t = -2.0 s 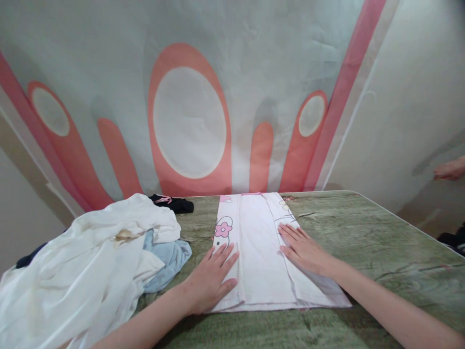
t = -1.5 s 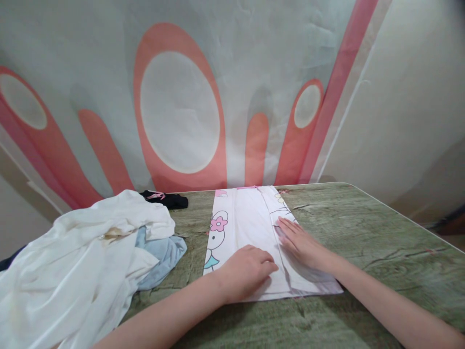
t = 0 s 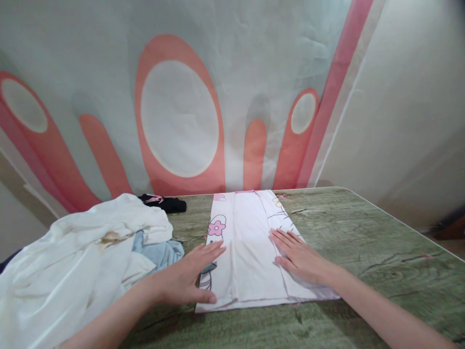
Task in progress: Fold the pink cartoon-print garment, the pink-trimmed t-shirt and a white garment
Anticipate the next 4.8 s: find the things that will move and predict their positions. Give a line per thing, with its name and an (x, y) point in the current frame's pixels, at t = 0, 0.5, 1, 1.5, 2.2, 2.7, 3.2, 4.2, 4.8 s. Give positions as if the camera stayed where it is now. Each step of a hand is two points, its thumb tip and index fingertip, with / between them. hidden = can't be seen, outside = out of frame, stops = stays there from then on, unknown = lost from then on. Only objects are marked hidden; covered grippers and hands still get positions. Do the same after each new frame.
pink and white cartoon-print t-shirt: (253, 240) (253, 240) (253, 240) (253, 240) (254, 245) (257, 261) (257, 228) (255, 224) (254, 222)
left hand: (214, 297)/(227, 252) (199, 329)/(220, 291) (195, 292)/(216, 292) (196, 289)/(216, 291) (205, 290)/(228, 283) (199, 333)/(232, 320) (219, 216)/(224, 217) (215, 211)/(225, 213) (214, 204)/(224, 207)
right hand: (278, 260)/(269, 238) (297, 291)/(280, 261) (331, 276)/(308, 270) (327, 278)/(307, 273) (319, 282)/(302, 274) (343, 299)/(327, 299) (295, 218)/(290, 218) (288, 213)/(286, 211) (286, 207)/(282, 204)

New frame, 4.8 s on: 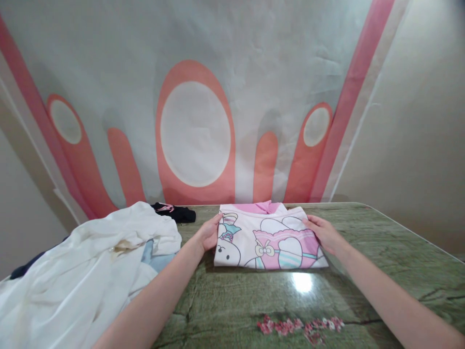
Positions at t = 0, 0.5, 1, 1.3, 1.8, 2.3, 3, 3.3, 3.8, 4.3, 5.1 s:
pink and white cartoon-print t-shirt: (266, 237) (265, 236) (262, 236) (261, 236) (262, 237) (258, 239) (254, 239) (254, 240) (256, 241) stops
left hand: (225, 215)/(235, 218) (225, 219)/(234, 221) (224, 266)/(221, 239) (219, 266)/(224, 240) (207, 271)/(230, 254) (230, 276)/(240, 260) (304, 287)/(301, 262) (303, 287)/(301, 263) (224, 228)/(224, 219) (215, 225)/(215, 216) (213, 225)/(217, 217)
right hand: (301, 222)/(297, 219) (297, 222)/(295, 215) (302, 253)/(299, 235) (313, 267)/(299, 252) (329, 269)/(309, 267) (311, 249)/(301, 245) (287, 230)/(279, 219) (284, 232)/(278, 222) (286, 224)/(281, 225) (288, 222)/(284, 223) (290, 224)/(286, 219)

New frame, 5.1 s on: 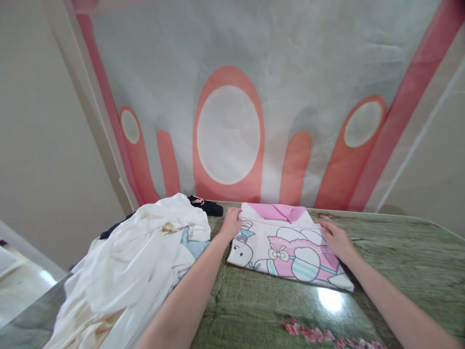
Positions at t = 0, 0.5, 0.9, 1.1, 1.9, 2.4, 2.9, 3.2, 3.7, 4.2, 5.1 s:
pink and white cartoon-print t-shirt: (283, 243) (285, 239) (282, 240) (288, 257) (299, 271) (301, 272) (296, 269) stops
left hand: (240, 219)/(244, 212) (267, 250)/(267, 235) (270, 267)/(268, 243) (277, 296)/(273, 263) (305, 267)/(296, 246) (302, 265)/(301, 253) (285, 244)/(284, 235) (279, 241)/(279, 235) (277, 242)/(280, 234) (270, 238)/(275, 237) (269, 238)/(272, 238)
right hand: (322, 229)/(317, 223) (312, 231)/(311, 219) (303, 253)/(302, 233) (316, 273)/(311, 248) (299, 220)/(300, 215) (300, 224)/(293, 221) (283, 217)/(283, 214) (273, 214)/(275, 213) (279, 216)/(276, 213) (280, 232)/(280, 234) (281, 235)/(282, 239)

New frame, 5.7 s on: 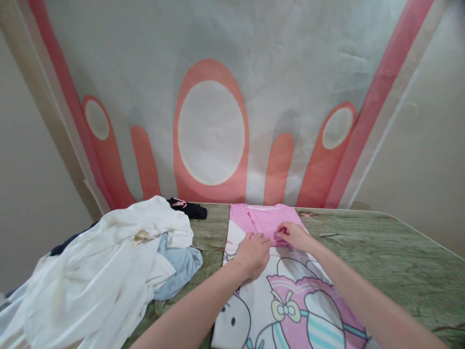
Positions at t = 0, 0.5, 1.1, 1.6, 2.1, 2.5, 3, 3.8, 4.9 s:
pink and white cartoon-print t-shirt: (279, 269) (278, 270) (278, 268) (277, 266) (288, 295) (293, 297) (292, 301) (290, 304) (283, 280)
left hand: (271, 251)/(275, 246) (235, 215)/(231, 206) (244, 202)/(243, 203) (246, 199)/(247, 195) (239, 286)/(256, 284) (238, 306)/(254, 304) (233, 345)/outside (228, 330)/(248, 335) (282, 254)/(287, 232)
right hand: (279, 233)/(278, 232) (297, 214)/(301, 209) (287, 204)/(288, 206) (298, 204)/(295, 198) (371, 310)/(347, 302) (401, 343)/(370, 333) outside outside (330, 264)/(330, 264)

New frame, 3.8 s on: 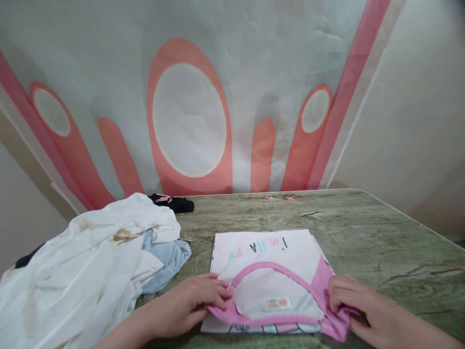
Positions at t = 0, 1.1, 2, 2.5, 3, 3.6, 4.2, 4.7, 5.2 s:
pink and white cartoon-print t-shirt: (270, 278) (267, 259) (255, 244) (256, 244) (252, 247) (275, 238) (276, 237) (264, 264) (268, 276)
left hand: (213, 311)/(232, 311) (266, 236)/(270, 216) (285, 274)/(289, 245) (251, 248)/(254, 232) (209, 223)/(207, 214) (227, 242)/(226, 228) (234, 238)/(235, 224) (211, 272)/(223, 259) (225, 320)/(233, 290)
right hand: (353, 317)/(341, 322) (308, 239)/(309, 239) (302, 236)/(299, 232) (302, 236)/(298, 233) (287, 257)/(277, 242) (312, 227)/(309, 222) (312, 227)/(310, 221) (311, 255)/(313, 254) (321, 270)/(331, 273)

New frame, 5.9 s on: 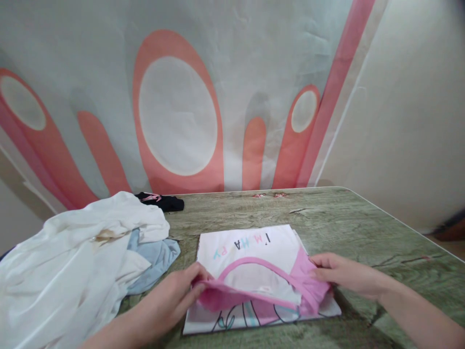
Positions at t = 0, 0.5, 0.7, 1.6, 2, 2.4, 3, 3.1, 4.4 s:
pink and white cartoon-print t-shirt: (256, 274) (251, 254) (251, 256) (252, 255) (253, 253) (253, 254) (247, 244) (246, 239) (240, 231)
left hand: (207, 283)/(207, 288) (213, 186)/(213, 187) (219, 197)/(218, 192) (252, 210)/(249, 210) (234, 200)/(235, 203) (236, 203)/(231, 190) (236, 212)/(234, 201) (235, 208)/(234, 198) (208, 225)/(206, 218)
right hand: (309, 275)/(313, 281) (277, 185)/(277, 185) (276, 198)/(276, 195) (262, 206)/(267, 205) (263, 206)/(268, 206) (265, 207)/(268, 206) (258, 205)/(261, 196) (257, 202)/(260, 194) (276, 221)/(272, 214)

